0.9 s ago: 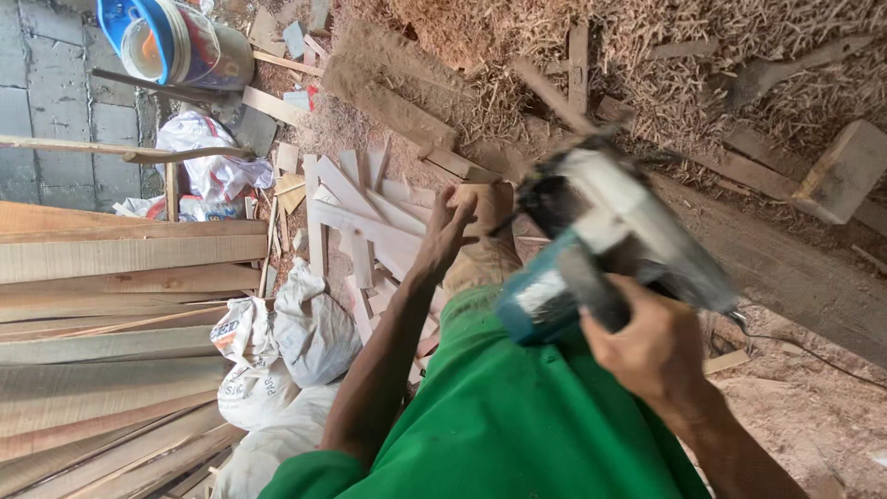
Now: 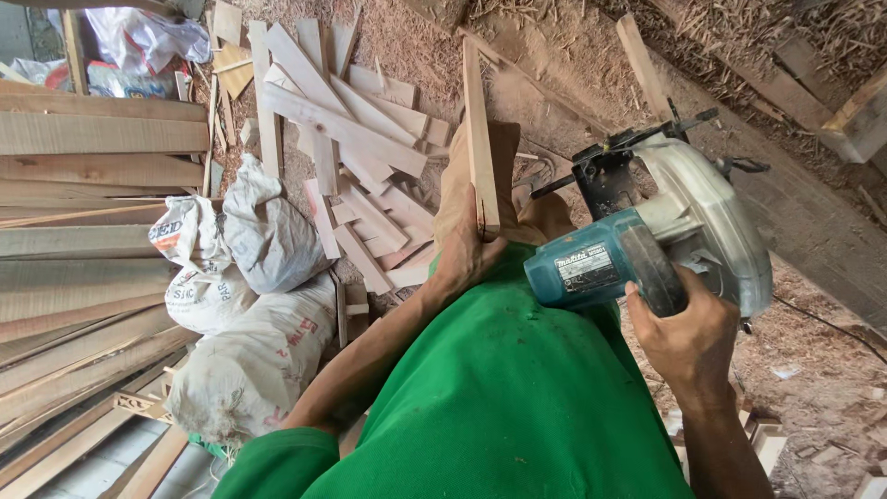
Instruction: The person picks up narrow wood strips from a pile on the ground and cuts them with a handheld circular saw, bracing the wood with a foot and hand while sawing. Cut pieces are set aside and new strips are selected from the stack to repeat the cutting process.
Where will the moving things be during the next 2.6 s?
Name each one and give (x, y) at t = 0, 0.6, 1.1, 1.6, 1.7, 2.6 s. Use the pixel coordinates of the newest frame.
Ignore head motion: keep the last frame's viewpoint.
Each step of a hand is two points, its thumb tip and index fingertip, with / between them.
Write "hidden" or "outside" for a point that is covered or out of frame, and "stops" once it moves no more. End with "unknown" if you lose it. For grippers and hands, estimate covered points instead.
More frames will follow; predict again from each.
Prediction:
teal and silver circular saw with guide fence: (658, 229) (655, 220) (644, 192) (546, 158) (532, 159) (514, 158)
narrow wood strip: (480, 136) (482, 82) (504, 51) hidden hidden hidden
left hand: (498, 237)/(468, 182) (493, 120)/(493, 116) (466, 57)/(472, 46) (413, 69)/(405, 67) (427, 101)/(425, 112) (418, 124)/(415, 131)
right hand: (633, 287)/(649, 282) (621, 284)/(636, 263) (606, 272)/(621, 237) (527, 240)/(534, 193) (516, 243)/(523, 191) (486, 265)/(492, 211)

